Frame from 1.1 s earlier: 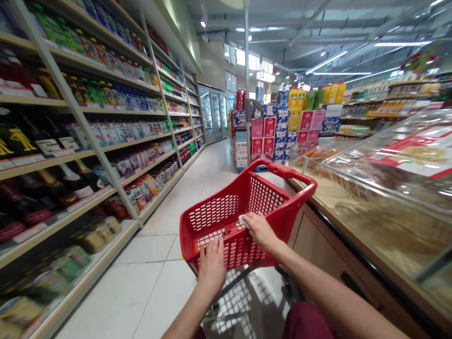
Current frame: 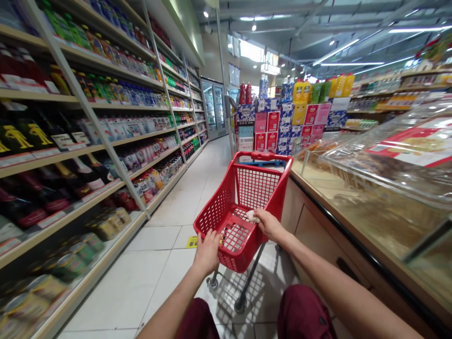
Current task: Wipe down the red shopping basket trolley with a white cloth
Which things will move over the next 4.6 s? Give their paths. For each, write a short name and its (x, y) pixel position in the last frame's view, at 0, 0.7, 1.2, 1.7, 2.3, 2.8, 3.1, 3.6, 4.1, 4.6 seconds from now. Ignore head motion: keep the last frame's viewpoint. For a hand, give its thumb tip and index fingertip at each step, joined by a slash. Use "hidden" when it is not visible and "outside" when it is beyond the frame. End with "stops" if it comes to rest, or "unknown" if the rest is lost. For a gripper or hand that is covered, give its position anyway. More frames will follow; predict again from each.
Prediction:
white cloth: (251, 216) (266, 230) (265, 225) (270, 220) (251, 243) (269, 231) (267, 237) (232, 242) (240, 248) (264, 224)
left hand: (219, 254)/(224, 235) (229, 251)/(238, 234) (221, 244)/(231, 229) (220, 244)/(231, 229) (220, 244)/(232, 231) (218, 244)/(229, 231) (219, 244)/(230, 231) (220, 245)/(231, 230) (220, 247)/(230, 229) (224, 248)/(231, 229)
right hand: (261, 223)/(252, 220) (272, 240)/(266, 226) (268, 234)/(260, 226) (269, 231)/(262, 223) (263, 255)/(252, 246) (280, 250)/(270, 238) (278, 251)/(268, 239) (244, 256)/(234, 249) (245, 255)/(236, 246) (266, 232)/(259, 224)

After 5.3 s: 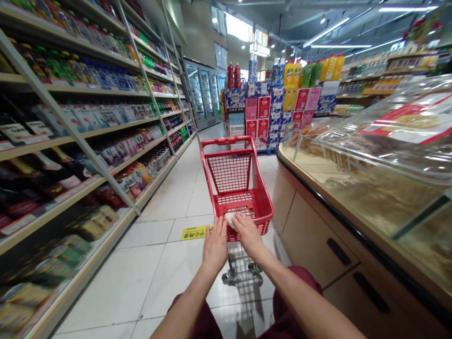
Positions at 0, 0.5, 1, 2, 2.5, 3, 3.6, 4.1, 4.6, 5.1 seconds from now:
white cloth: (230, 218) (233, 216) (243, 219) (257, 214) (242, 217) (238, 219) (262, 213) (271, 210) (263, 210) (253, 215)
left hand: (221, 242)/(226, 221) (226, 245)/(229, 223) (225, 245)/(231, 223) (229, 246)/(233, 223) (228, 246)/(233, 224) (228, 248)/(234, 225) (231, 248)/(237, 225) stops
right hand: (240, 225)/(234, 218) (237, 227)/(231, 218) (249, 223)/(243, 215) (259, 223)/(251, 214) (253, 228)/(243, 217) (250, 231)/(240, 219) (270, 226)/(260, 215) (270, 225)/(262, 213) (265, 225)/(257, 211) (263, 229)/(252, 214)

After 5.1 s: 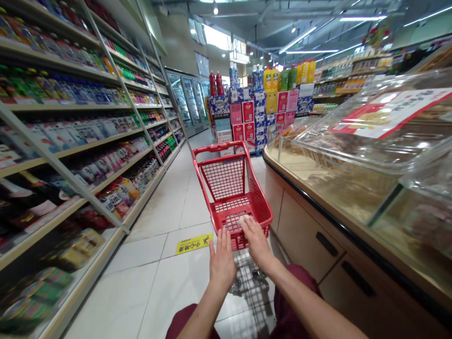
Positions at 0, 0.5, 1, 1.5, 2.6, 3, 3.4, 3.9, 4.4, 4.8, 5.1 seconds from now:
white cloth: (244, 220) (234, 224) (250, 215) (260, 212) (236, 222) (235, 222) (249, 216) (246, 215) (263, 211) (258, 211) (237, 222)
right hand: (255, 233)/(243, 219) (247, 234)/(238, 222) (258, 226)/(249, 216) (261, 225)/(254, 214) (248, 231)/(238, 221) (248, 230)/(238, 220) (258, 230)/(249, 216) (255, 229)/(245, 219) (263, 227)/(253, 215) (263, 226)/(253, 213) (252, 234)/(240, 222)

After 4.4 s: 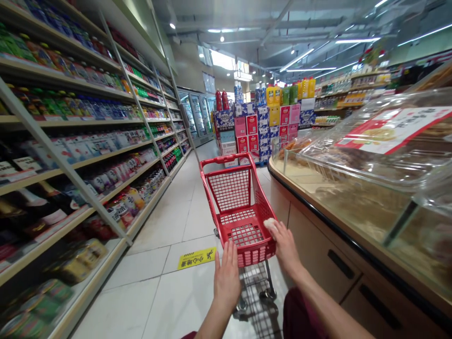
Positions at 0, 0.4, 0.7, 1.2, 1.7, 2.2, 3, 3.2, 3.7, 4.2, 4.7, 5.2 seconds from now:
white cloth: (270, 224) (265, 224) (243, 236) (253, 229) (272, 223) (264, 229) (269, 224) (249, 235) (263, 225) (271, 224) (263, 229) (267, 228)
left hand: (231, 270)/(236, 246) (232, 271)/(236, 246) (232, 271)/(236, 245) (234, 272)/(238, 246) (233, 272)/(238, 246) (236, 271)/(239, 245) (236, 273)/(239, 246) (235, 274)/(239, 246) (236, 272)/(239, 246) (237, 272)/(239, 245) (236, 273)/(240, 245) (228, 248)/(234, 243)
right hand: (270, 241)/(260, 228) (271, 240)/(260, 226) (259, 249)/(247, 236) (263, 245)/(252, 232) (272, 241)/(262, 227) (268, 246)/(257, 231) (271, 242)/(260, 227) (262, 249)/(250, 234) (271, 244)/(260, 229) (273, 244)/(262, 228) (267, 246)/(257, 231) (274, 242)/(265, 227)

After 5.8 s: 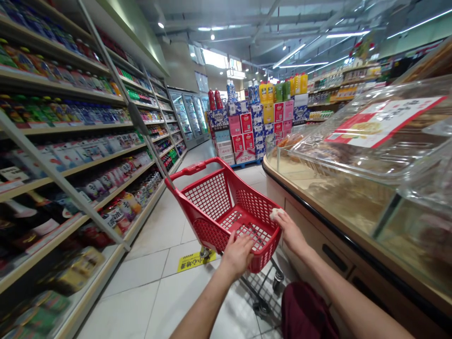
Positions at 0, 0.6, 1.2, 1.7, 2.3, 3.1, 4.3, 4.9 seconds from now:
red shopping basket trolley: (232, 212) (218, 225) (217, 228) (217, 228) (214, 229) (216, 231) (216, 229) (217, 227)
white cloth: (275, 215) (271, 230) (263, 219) (248, 220) (277, 215) (233, 223) (208, 227) (274, 211)
left hand: (250, 251)/(249, 241) (235, 241)/(234, 228) (232, 254)/(228, 230) (225, 253)/(223, 230) (212, 255)/(208, 231) (179, 250)/(179, 228) (194, 257)/(195, 232) (210, 253)/(209, 229)
right hand: (283, 224)/(272, 216) (281, 241)/(269, 229) (273, 236)/(260, 220) (266, 234)/(252, 220) (275, 230)/(265, 215) (245, 238)/(232, 223) (222, 242)/(209, 228) (275, 228)/(265, 215)

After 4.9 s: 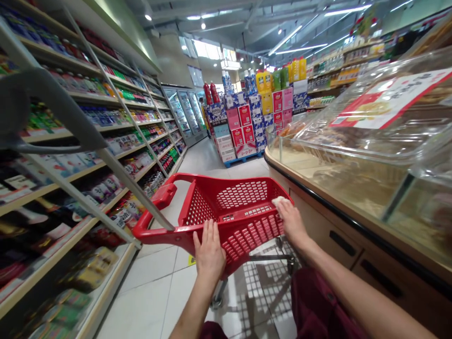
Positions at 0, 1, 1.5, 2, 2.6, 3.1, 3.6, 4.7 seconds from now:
white cloth: (278, 202) (256, 209) (279, 203) (282, 203) (276, 204) (282, 203) (257, 210) (255, 211)
right hand: (280, 218)/(270, 206) (275, 224)/(261, 210) (284, 220)/(274, 206) (283, 220)/(274, 206) (284, 220)/(272, 205) (284, 221)/(273, 205) (272, 225)/(258, 210) (261, 223)/(249, 210)

